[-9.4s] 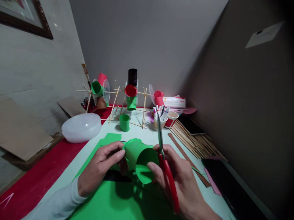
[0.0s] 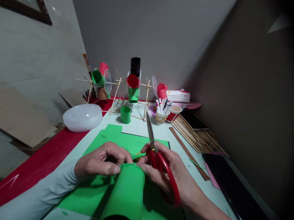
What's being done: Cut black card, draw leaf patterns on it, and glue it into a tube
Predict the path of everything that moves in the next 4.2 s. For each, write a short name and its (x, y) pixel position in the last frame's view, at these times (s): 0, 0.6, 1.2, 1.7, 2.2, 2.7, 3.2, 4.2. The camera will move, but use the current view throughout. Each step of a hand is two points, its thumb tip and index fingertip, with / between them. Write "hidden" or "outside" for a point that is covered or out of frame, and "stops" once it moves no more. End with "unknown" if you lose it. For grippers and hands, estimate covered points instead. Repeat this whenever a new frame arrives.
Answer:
green paper tube: (126, 194) (125, 195) (132, 162) (117, 147) (120, 155) (120, 154) stops
red-handled scissors: (158, 159) (156, 159) (169, 147) (156, 157) (153, 162) (151, 162) (152, 162) (155, 164)
left hand: (120, 176)/(110, 173) (125, 172)/(114, 174) (132, 156)/(136, 133) (117, 143)/(129, 143) (119, 149)/(120, 132) (120, 147)/(123, 131) (122, 146)/(122, 131) (117, 147)/(126, 129)
right hand: (136, 167)/(143, 158) (133, 176)/(141, 159) (152, 144)/(158, 139) (146, 157)/(150, 154) (140, 168)/(143, 160) (139, 167)/(142, 161) (140, 161)/(147, 166) (146, 160)/(152, 170)

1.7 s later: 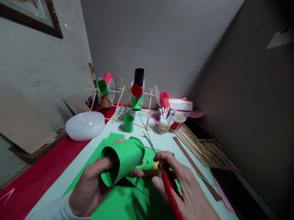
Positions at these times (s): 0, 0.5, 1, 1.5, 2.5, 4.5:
green paper tube: (122, 161) (125, 169) (125, 169) (125, 166) (124, 167) (124, 169)
red-handled scissors: (164, 174) (160, 180) (158, 179) (159, 179) (162, 182) (163, 181)
left hand: (122, 157)/(134, 156) (124, 165)/(123, 143) (126, 163)/(127, 142) (127, 162)/(126, 142) (122, 162)/(131, 141) (122, 164)/(132, 138)
right hand: (153, 174)/(156, 170) (147, 186)/(148, 176) (146, 185)/(148, 177) (146, 177)/(153, 183) (153, 176)/(160, 189) (149, 180)/(162, 187)

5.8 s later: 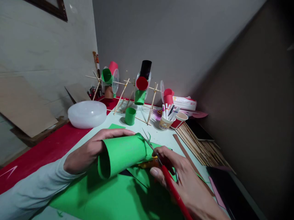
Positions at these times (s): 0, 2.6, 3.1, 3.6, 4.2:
green paper tube: hidden (121, 149) (129, 165) (129, 164) (123, 158)
right hand: (151, 165)/(157, 167) (151, 175)/(155, 170) (148, 172)/(158, 173) (149, 170)/(165, 181) (151, 164)/(163, 179)

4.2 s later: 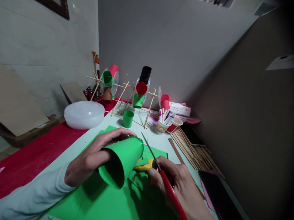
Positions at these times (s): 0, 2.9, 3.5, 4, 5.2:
green paper tube: (121, 161) (116, 141) stops
red-handled scissors: (162, 174) (194, 154) (187, 156) (193, 151) (183, 153)
green paper scrap: (142, 163) (142, 163) (138, 161) hidden outside
left hand: (120, 151)/(133, 136) outside (134, 160)/(136, 161) (61, 196)/(74, 194) outside
right hand: (147, 167)/(158, 182) (193, 139)/(178, 146) (181, 143)/(170, 149) (189, 138)/(179, 143) (174, 144)/(171, 153)

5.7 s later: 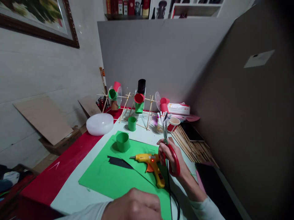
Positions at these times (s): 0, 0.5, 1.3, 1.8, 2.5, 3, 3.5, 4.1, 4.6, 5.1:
green paper tube: (123, 142) (123, 142) (123, 142) (125, 141) (146, 150) (145, 152) (140, 149) (132, 140) (134, 148) (137, 154)
red-handled scissors: (168, 150) (166, 149) (166, 150) (166, 150) (168, 149) (168, 145) (166, 147) (163, 150) (160, 159) (158, 160)
right hand: (160, 142)/(160, 147) (157, 143)/(156, 148) (156, 145)/(155, 149) (156, 145)/(156, 148) (156, 145)/(157, 142) (156, 145)/(157, 141) unknown

